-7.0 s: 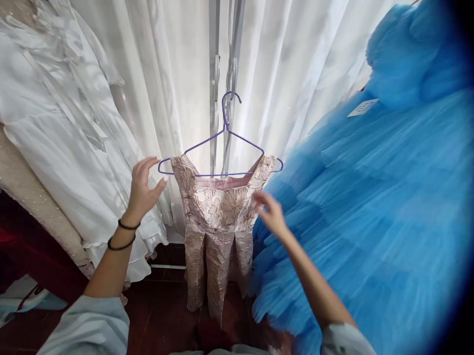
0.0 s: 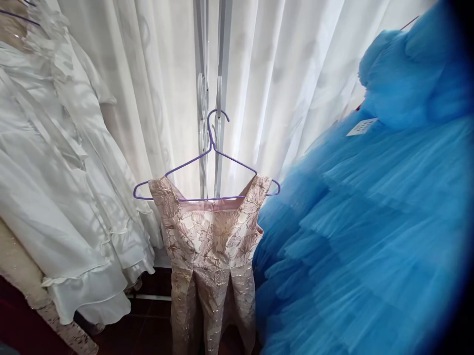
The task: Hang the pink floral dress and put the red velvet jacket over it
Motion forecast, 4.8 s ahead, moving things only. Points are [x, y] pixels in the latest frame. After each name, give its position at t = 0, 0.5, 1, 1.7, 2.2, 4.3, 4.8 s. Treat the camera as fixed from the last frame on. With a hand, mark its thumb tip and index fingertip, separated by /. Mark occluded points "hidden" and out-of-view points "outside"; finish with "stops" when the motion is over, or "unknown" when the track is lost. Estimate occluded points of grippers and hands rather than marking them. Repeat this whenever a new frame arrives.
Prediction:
red velvet jacket: hidden hidden [217, 310] [231, 308] [229, 331] hidden hidden

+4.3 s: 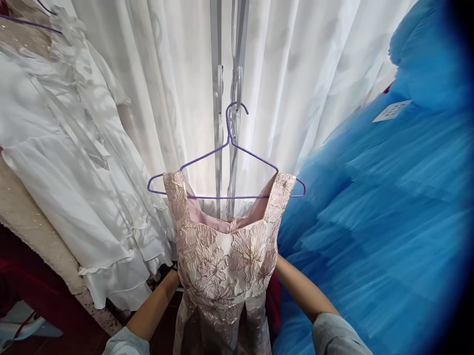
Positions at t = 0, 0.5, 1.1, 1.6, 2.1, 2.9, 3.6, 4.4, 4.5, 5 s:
red velvet jacket: hidden hidden [218, 189] [219, 186] [234, 215] [232, 224] [230, 221] [235, 209] [233, 209] [227, 203]

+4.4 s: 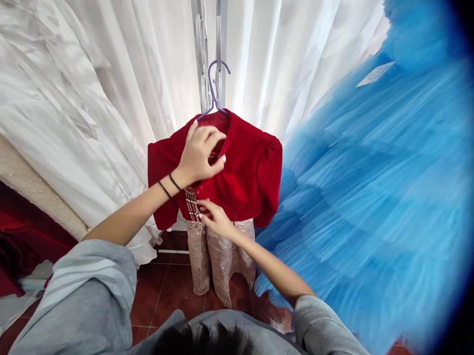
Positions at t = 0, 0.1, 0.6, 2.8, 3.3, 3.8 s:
pink floral dress: [221, 256] [221, 256] [221, 256] [218, 224] [210, 211] [215, 210]
red velvet jacket: [222, 173] [220, 171] [217, 171] hidden hidden [214, 306]
left hand: [221, 159]/[224, 140] [217, 181]/[218, 158] [188, 162]/[185, 167] [185, 217]/[191, 218] [181, 215]/[180, 215] [153, 171]/[141, 158]
right hand: [202, 216]/[199, 207] [221, 229]/[222, 229] [222, 230]/[225, 235] unknown

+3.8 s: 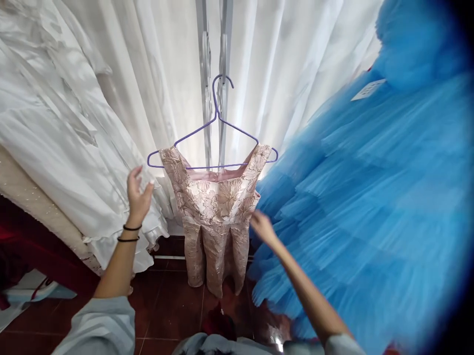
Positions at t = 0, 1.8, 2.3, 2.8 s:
pink floral dress: [216, 219] hidden hidden [214, 262]

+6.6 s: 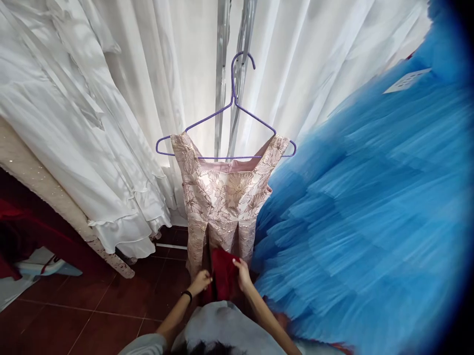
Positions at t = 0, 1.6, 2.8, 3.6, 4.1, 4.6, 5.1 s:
red velvet jacket: [221, 274] [222, 265] [252, 256] hidden hidden [216, 151] [227, 140]
left hand: [226, 269]/[217, 276] [189, 254]/[186, 257] [201, 205]/[185, 186] unknown
right hand: [231, 259]/[231, 259] [256, 238]/[249, 235] [278, 232]/[283, 229] unknown

